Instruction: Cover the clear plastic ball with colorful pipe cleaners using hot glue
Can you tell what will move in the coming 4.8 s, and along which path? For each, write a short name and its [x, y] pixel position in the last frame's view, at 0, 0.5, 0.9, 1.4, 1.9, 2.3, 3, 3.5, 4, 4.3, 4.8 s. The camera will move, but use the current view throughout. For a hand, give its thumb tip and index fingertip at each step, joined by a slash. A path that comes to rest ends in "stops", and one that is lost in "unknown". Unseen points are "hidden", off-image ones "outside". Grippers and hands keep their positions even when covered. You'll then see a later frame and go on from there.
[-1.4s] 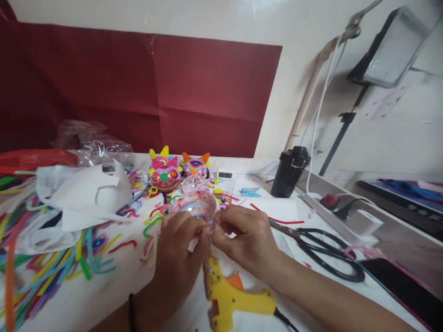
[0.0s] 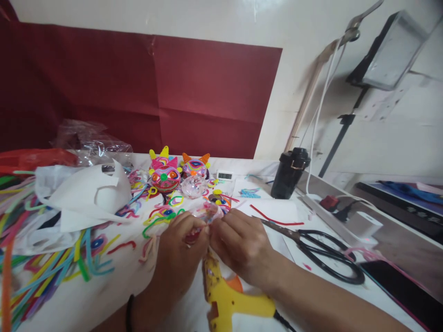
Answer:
clear plastic half ball with pipe cleaner stripes: [205, 221] [205, 221] [207, 227] [206, 231] [205, 225] [208, 226] [203, 215] [208, 215] [209, 215] [211, 213] [213, 214]
yellow hot glue gun: [228, 299] [228, 299] [228, 299] [228, 299] [225, 296] [223, 295] [280, 253] [286, 243] [288, 251] [292, 253] [298, 247]
left hand: [204, 227]/[206, 237] [203, 222]/[204, 232] [206, 222]/[206, 232] [200, 222]/[194, 231] [199, 213]/[198, 221] [201, 214]/[199, 226] [196, 214]/[197, 221] [201, 221]/[201, 231] [206, 226]/[206, 234] [205, 226]/[204, 238] [207, 231]/[206, 243]
right hand: [213, 229]/[218, 244] [225, 214]/[224, 226] [220, 216]/[214, 219] [228, 216]/[224, 223] outside/[237, 298] [241, 317]/[232, 295] [284, 284]/[276, 254] [318, 272]/[271, 240] [310, 274]/[276, 251] [309, 270]/[279, 247] [335, 273]/[281, 245]

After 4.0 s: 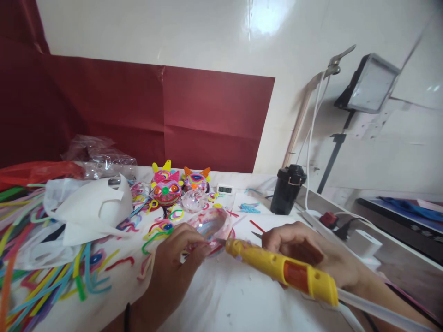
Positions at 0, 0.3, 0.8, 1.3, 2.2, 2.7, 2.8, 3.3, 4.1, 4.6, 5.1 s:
clear plastic half ball with pipe cleaner stripes: [210, 231] [212, 229] [214, 230] [215, 230] [213, 231] [214, 230] [214, 230] [215, 231] [213, 234] [211, 235] [201, 235]
yellow hot glue gun: [284, 269] [288, 272] [293, 265] [294, 268] [293, 287] [292, 287] [292, 287] [289, 290] [282, 287] [277, 282] [237, 308]
left hand: [207, 242]/[207, 250] [206, 242]/[205, 255] [208, 248]/[207, 259] [212, 251]/[209, 263] [211, 251]/[208, 262] [210, 250]/[209, 261] [211, 250]/[210, 260] [211, 252]/[209, 263] [210, 246]/[207, 258] [202, 240]/[200, 250] [191, 230]/[185, 243]
right hand: [306, 294]/[274, 270] [305, 289]/[277, 266] [328, 293]/[279, 263] [319, 281]/[277, 263] [320, 312]/[285, 276] [316, 313]/[288, 271] [320, 315]/[288, 271] [324, 316]/[291, 284] [304, 315]/[285, 284] [293, 310]/[279, 272] outside/[255, 307]

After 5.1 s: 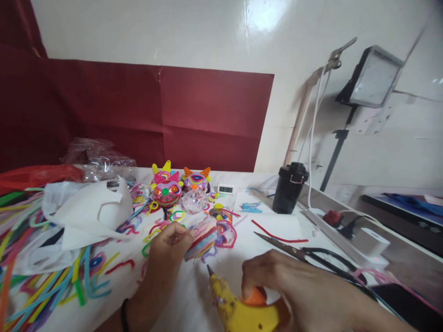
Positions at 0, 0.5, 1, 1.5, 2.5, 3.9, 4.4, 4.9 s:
clear plastic half ball with pipe cleaner stripes: [201, 237] [202, 237] [203, 242] [217, 252] [220, 257] [185, 219] [187, 218] [165, 204]
yellow hot glue gun: [239, 312] [232, 319] [234, 323] stops
pink and purple pipe cleaner eye decoration: [226, 234] [226, 234] hidden hidden hidden [223, 231] [224, 233] [224, 258]
left hand: [191, 231]/[184, 245] [192, 235]/[186, 248] [205, 245]/[197, 257] [208, 239]/[212, 244] [209, 240]/[212, 246] [178, 214]/[178, 216] [178, 214]/[179, 217] [156, 200]/[155, 201]
right hand: outside/[258, 311] [240, 305]/[224, 276] [214, 245]/[214, 248] [223, 241]/[225, 248] [226, 246]/[215, 239] [239, 240]/[237, 249] [245, 240]/[239, 241] [246, 211]/[242, 213]

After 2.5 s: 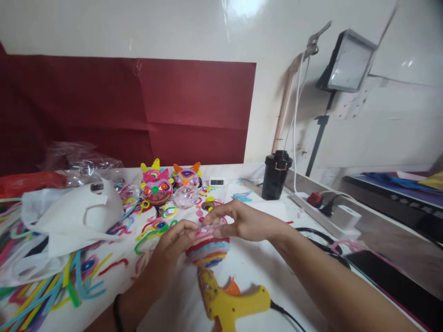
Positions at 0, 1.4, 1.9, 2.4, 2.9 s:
clear plastic half ball with pipe cleaner stripes: [208, 246] [174, 215] [174, 214] [150, 202] [108, 197]
pink and purple pipe cleaner eye decoration: hidden [215, 223] [215, 224] [214, 249] [214, 249]
left hand: [197, 232]/[200, 238] [165, 211]/[166, 213] [165, 211]/[167, 213] [141, 200]/[140, 201] [88, 200]/[88, 202]
right hand: [212, 236]/[202, 230] [229, 229]/[228, 237] [234, 229]/[228, 230] [235, 202]/[232, 204] [175, 222]/[173, 223]

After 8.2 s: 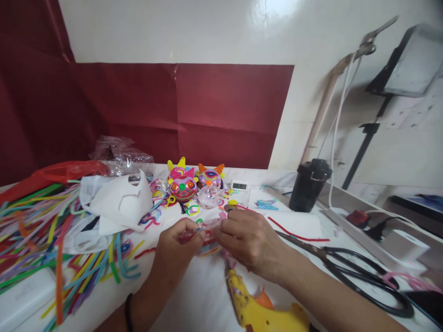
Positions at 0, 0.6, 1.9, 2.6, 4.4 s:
clear plastic half ball with pipe cleaner stripes: [209, 236] [209, 236] [212, 242] [214, 243] [198, 224]
short red pipe cleaner: [210, 240] [212, 240] [214, 244] [216, 247] [215, 223]
right hand: [217, 236]/[222, 246] [224, 227]/[222, 238] [220, 239]/[224, 234] [225, 237]/[226, 239] [272, 326]/[236, 289]

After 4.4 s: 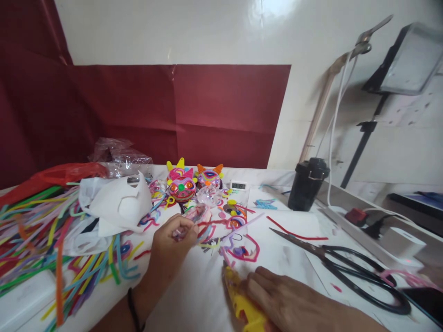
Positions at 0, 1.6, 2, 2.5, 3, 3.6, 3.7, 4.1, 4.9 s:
clear plastic half ball with pipe cleaner stripes: [196, 225] [193, 229] [196, 231] [206, 233] [217, 245] [222, 252] stops
yellow hot glue gun: [246, 309] [212, 307] [230, 327] stops
short red pipe cleaner: [213, 223] [204, 216] [206, 233] [214, 248] [222, 254] stops
left hand: [195, 226]/[194, 234] [190, 222]/[190, 228] [199, 233]/[199, 243] [206, 240]/[203, 252] [220, 244]/[215, 256] [215, 240]/[218, 252] [217, 242]/[219, 251] [213, 247]/[220, 247] [212, 246]/[219, 248]
right hand: [269, 325]/[234, 289] [226, 323]/[220, 325] [208, 236]/[202, 229] [215, 239]/[218, 243] [223, 245]/[221, 249] [227, 241]/[230, 246] [226, 240]/[229, 245] [225, 241]/[230, 246] [229, 240]/[232, 245]

